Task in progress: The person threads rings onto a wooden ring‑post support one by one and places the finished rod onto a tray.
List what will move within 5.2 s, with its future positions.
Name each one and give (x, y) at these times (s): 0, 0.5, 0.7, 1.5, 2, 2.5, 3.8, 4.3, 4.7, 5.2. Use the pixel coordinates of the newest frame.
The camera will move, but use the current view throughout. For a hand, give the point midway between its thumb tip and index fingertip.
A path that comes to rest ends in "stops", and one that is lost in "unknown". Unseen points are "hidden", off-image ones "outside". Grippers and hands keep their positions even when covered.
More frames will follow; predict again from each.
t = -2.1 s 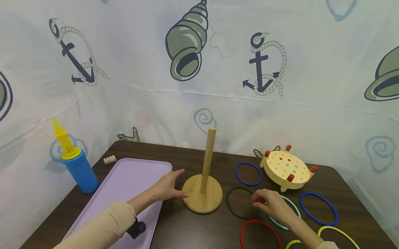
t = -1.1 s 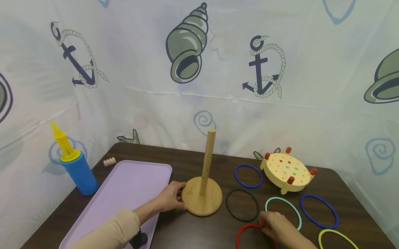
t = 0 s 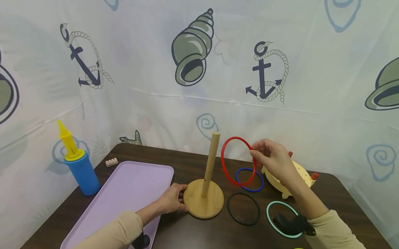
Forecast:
red ring: (239, 162) (218, 150) (214, 164) (205, 198) stops
bright yellow ring: outside outside outside outside outside outside outside outside outside (280, 238)
right hand: (245, 153) (227, 143) (222, 156) (212, 188) (210, 189) (210, 189) (291, 238) (291, 245) (289, 246) (280, 224)

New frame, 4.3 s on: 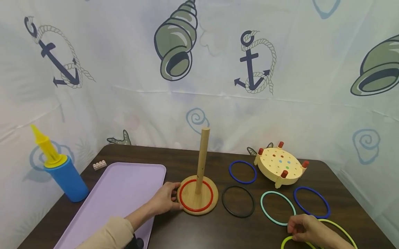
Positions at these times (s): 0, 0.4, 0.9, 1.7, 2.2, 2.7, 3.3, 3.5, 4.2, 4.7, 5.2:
bright yellow ring: (299, 246) (289, 243) (274, 232) (235, 158) (213, 142) (203, 168) (197, 192) (197, 194) stops
right hand: (285, 235) (283, 237) (273, 216) (242, 145) (221, 132) (210, 158) (204, 182) (203, 183) (202, 185) (203, 184) (210, 182)

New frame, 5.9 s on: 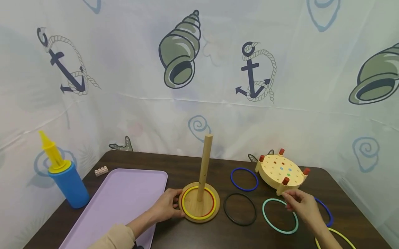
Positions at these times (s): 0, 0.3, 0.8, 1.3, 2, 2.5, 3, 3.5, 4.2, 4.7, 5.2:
pale yellow-green ring: (335, 243) (335, 243) (335, 243) (335, 245) (314, 238) (283, 209) (249, 172) (216, 148) (202, 195) (201, 201) (200, 202)
right hand: (277, 193) (312, 205) (333, 225) (331, 234) (318, 228) (288, 194) (257, 160) (225, 138) (209, 183) (207, 190) (206, 191)

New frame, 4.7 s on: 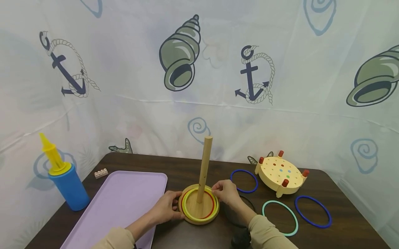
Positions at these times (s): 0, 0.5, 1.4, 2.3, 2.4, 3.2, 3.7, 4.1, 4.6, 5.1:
blue ring: (313, 212) (313, 212) (313, 212) (313, 212) (313, 212) (313, 212) (315, 213) (315, 207) (274, 172) (223, 153)
right hand: (206, 192) (206, 193) (205, 190) (284, 195) (294, 196) (323, 212) (325, 213) (326, 203) (284, 164) (234, 143)

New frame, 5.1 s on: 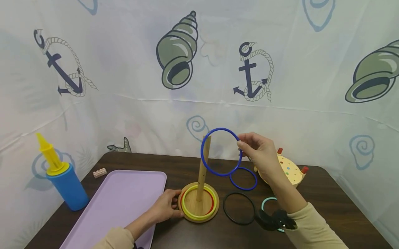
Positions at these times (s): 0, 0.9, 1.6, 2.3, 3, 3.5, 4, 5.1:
blue ring: (221, 151) (202, 197) (200, 201) stops
black ring: (239, 208) (239, 208) (239, 208) (239, 208) (239, 208) (239, 209) (238, 208) (220, 157)
right hand: (233, 141) (208, 184) (206, 189) (206, 186) (239, 190) (241, 195) (242, 195) (230, 146)

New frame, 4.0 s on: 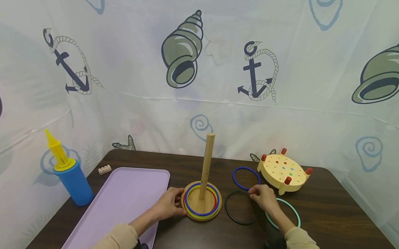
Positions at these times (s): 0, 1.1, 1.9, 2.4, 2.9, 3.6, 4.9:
black ring: (241, 207) (224, 156) (205, 192) (203, 196) stops
right hand: (245, 194) (234, 145) (211, 177) (209, 184) (208, 186) (209, 184) (291, 205)

